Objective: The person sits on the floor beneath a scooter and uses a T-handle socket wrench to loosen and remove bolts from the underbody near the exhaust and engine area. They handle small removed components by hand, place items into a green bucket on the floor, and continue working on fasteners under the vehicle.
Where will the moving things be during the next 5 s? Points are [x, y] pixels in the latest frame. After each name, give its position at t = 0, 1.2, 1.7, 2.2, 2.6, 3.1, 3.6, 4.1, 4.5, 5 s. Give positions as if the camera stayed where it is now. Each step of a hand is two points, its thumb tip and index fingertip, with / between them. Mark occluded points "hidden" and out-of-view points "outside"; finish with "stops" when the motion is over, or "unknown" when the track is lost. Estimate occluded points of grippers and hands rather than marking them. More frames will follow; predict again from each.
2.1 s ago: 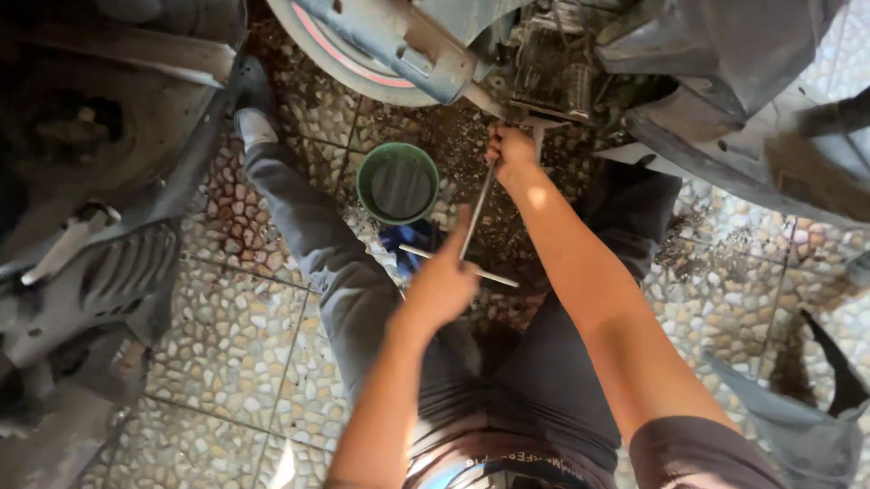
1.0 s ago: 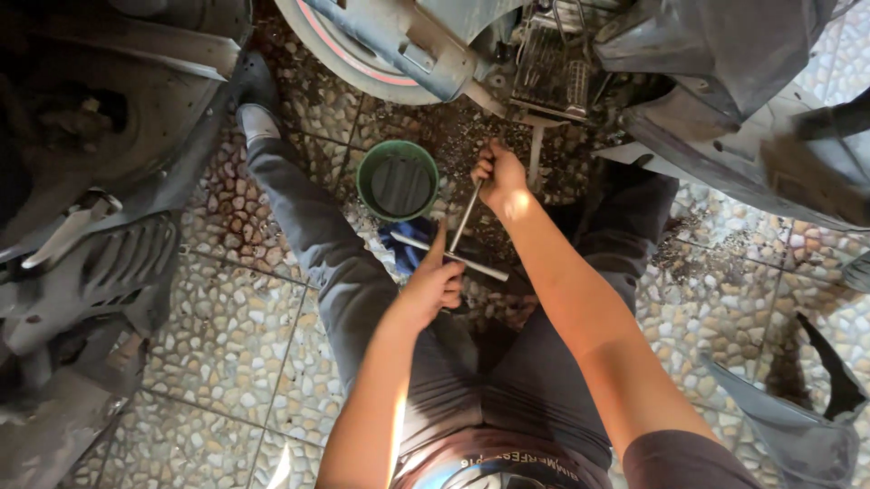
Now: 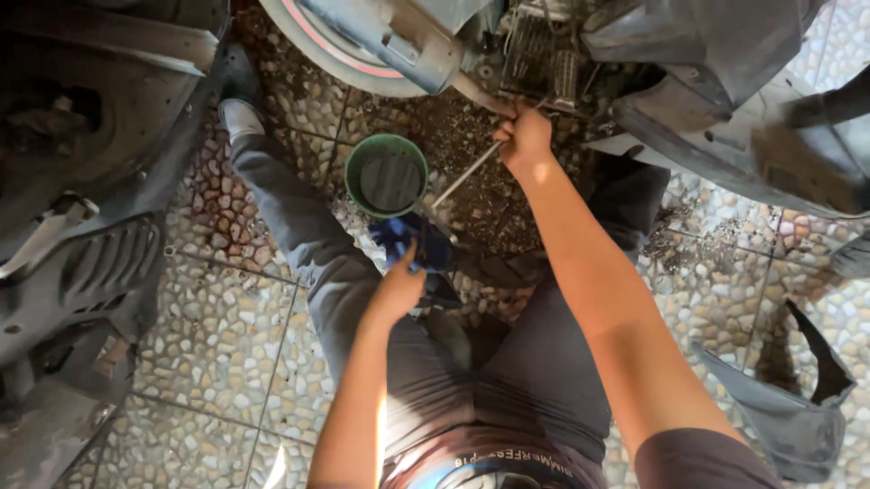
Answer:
metal T-handle socket wrench: [469, 171] [408, 277] [407, 267] [463, 248] [475, 220] [475, 216] [476, 208] [470, 218] stops
left hand: [421, 267]/[411, 238] [408, 260]/[409, 261] [417, 260]/[420, 263] [478, 309]/[476, 297] [493, 288]/[491, 271] [491, 283]/[490, 266] [492, 279]/[495, 259] [435, 262]/[410, 255] [478, 291]/[475, 272] [434, 287]/[432, 244]
right hand: [509, 107]/[505, 105] [510, 84]/[490, 73] [478, 151]/[496, 149] [481, 169]/[470, 170] [498, 133]/[486, 126] [498, 130]/[487, 126] [495, 127]/[484, 124] [498, 142]/[481, 133] [502, 132]/[490, 128] [497, 127]/[490, 127]

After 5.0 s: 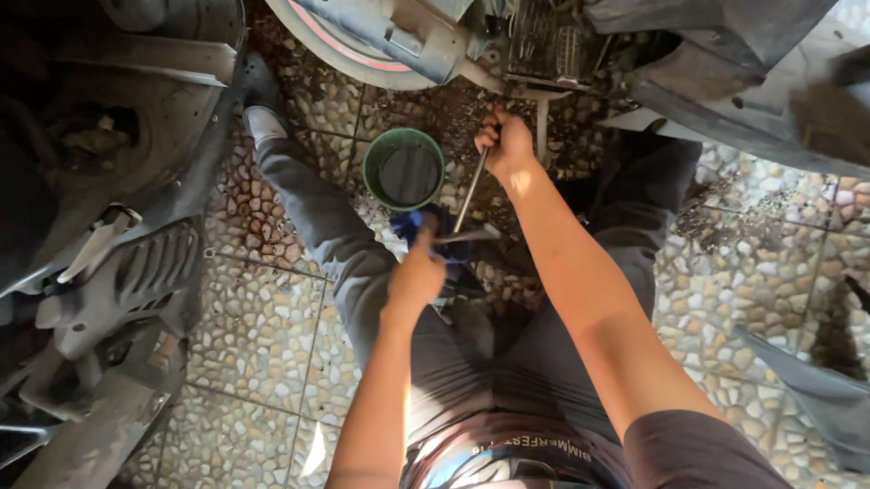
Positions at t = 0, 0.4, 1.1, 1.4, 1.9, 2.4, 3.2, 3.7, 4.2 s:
metal T-handle socket wrench: [470, 190] [498, 183] [459, 173] [450, 160] [473, 195] [476, 200] [471, 202] [454, 197] [466, 222]
left hand: [439, 259]/[436, 219] [497, 265]/[506, 226] [432, 204]/[485, 216] [393, 200]/[420, 168] [460, 257]/[468, 243] [441, 264]/[418, 206] [461, 283]/[457, 241] [417, 261]/[405, 207] [445, 271]/[437, 274]
right hand: [498, 107]/[491, 108] [505, 96]/[497, 96] [485, 103]/[474, 103] [476, 112]/[465, 109] [488, 120]/[484, 117] [493, 120]/[483, 119] [493, 117]/[486, 117] [495, 110]/[488, 111] [509, 161]/[504, 162]

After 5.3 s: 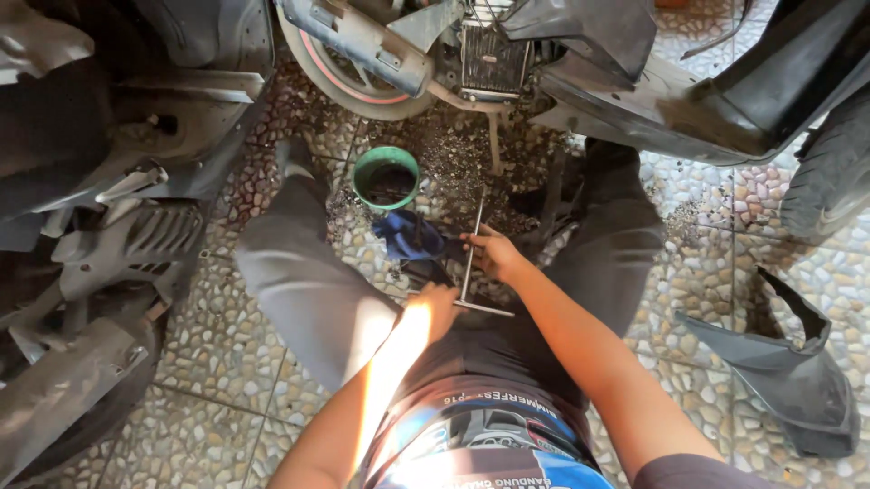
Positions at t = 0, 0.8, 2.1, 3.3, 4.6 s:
metal T-handle socket wrench: [472, 255] [453, 188] [448, 190] [437, 194] [438, 198]
left hand: [458, 307]/[452, 292] [440, 199]/[428, 207] [438, 215]/[433, 228] [414, 215]/[407, 180] [427, 224]/[424, 182]
right hand: [470, 232]/[468, 225] [479, 154]/[473, 156] [474, 151]/[463, 145] [465, 161]/[464, 154] [458, 169]/[459, 174]

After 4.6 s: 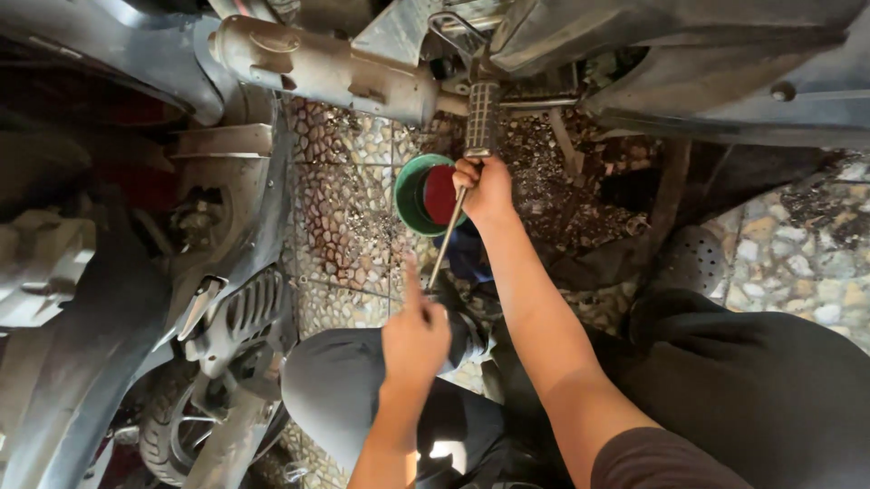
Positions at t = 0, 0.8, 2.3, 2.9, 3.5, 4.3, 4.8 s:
metal T-handle socket wrench: [449, 231] [469, 234] [436, 209] [447, 217] [417, 244] [404, 244] [411, 248]
left hand: [432, 303]/[409, 254] [480, 343]/[485, 290] [383, 257]/[437, 243] [426, 301]/[442, 270] [373, 307]/[389, 338] [364, 312]/[373, 350] [369, 321]/[376, 361]
right hand: [477, 150]/[478, 158] [486, 134]/[487, 147] [471, 124]/[459, 123] [469, 132]/[463, 130] [468, 127]/[457, 127] [469, 124]/[455, 120] [466, 128]/[451, 125]

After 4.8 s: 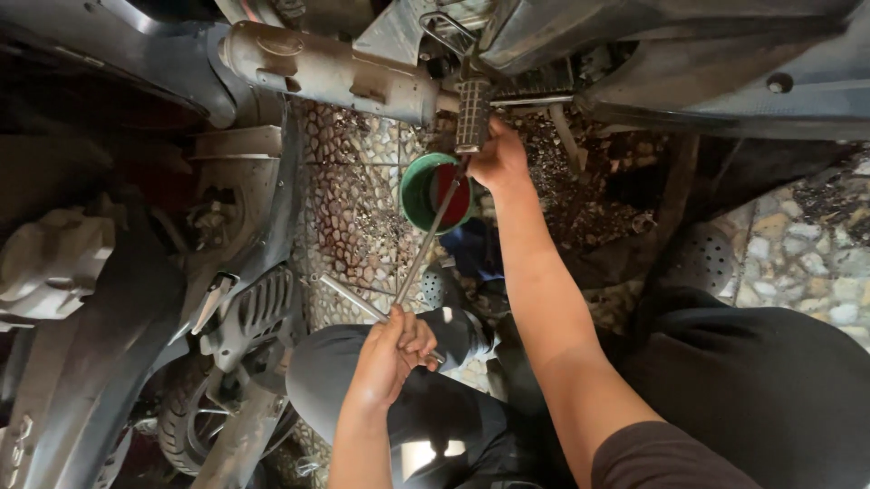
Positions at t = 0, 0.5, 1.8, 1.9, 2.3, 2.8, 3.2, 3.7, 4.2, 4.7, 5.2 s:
metal T-handle socket wrench: [432, 234] [449, 243] [456, 237] [459, 242] [476, 246] [473, 245] [466, 238] [474, 244] [472, 248] stops
left hand: [392, 303]/[398, 343] [449, 314]/[440, 336] [435, 304]/[439, 302] [430, 301]/[423, 287] [442, 323]/[442, 288] [445, 311]/[490, 302] [415, 294]/[416, 268] [457, 300]/[454, 285] [425, 290]/[421, 254] [441, 332]/[495, 308] [452, 333]/[447, 315]
right hand: [487, 115]/[473, 112] [467, 158]/[455, 160] [502, 134]/[495, 143] [504, 138]/[494, 140] [508, 153]/[501, 150] [507, 152]/[499, 159] [502, 154]/[497, 162] [499, 161]/[500, 166] stops

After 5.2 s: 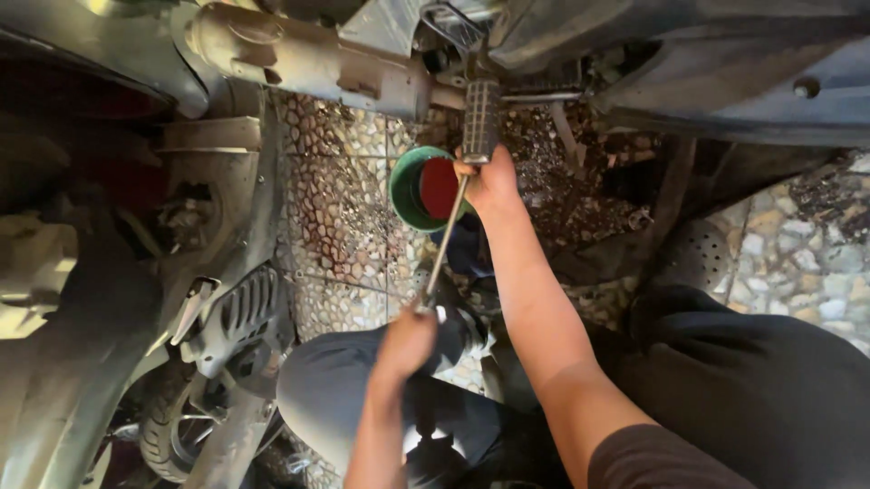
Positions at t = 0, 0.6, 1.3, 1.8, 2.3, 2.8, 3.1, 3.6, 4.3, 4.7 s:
metal T-handle socket wrench: [447, 234] [467, 240] [453, 238] [470, 244] [471, 241] [454, 240] [452, 238] [446, 235] [459, 240] [462, 253]
left hand: [431, 317]/[424, 299] [417, 317]/[402, 275] [394, 297]/[383, 269] [461, 306]/[485, 306] [473, 309]/[477, 347] [417, 311]/[401, 260] [429, 316]/[415, 279] [404, 296]/[452, 324] [434, 314]/[445, 309] [443, 334]/[431, 333]

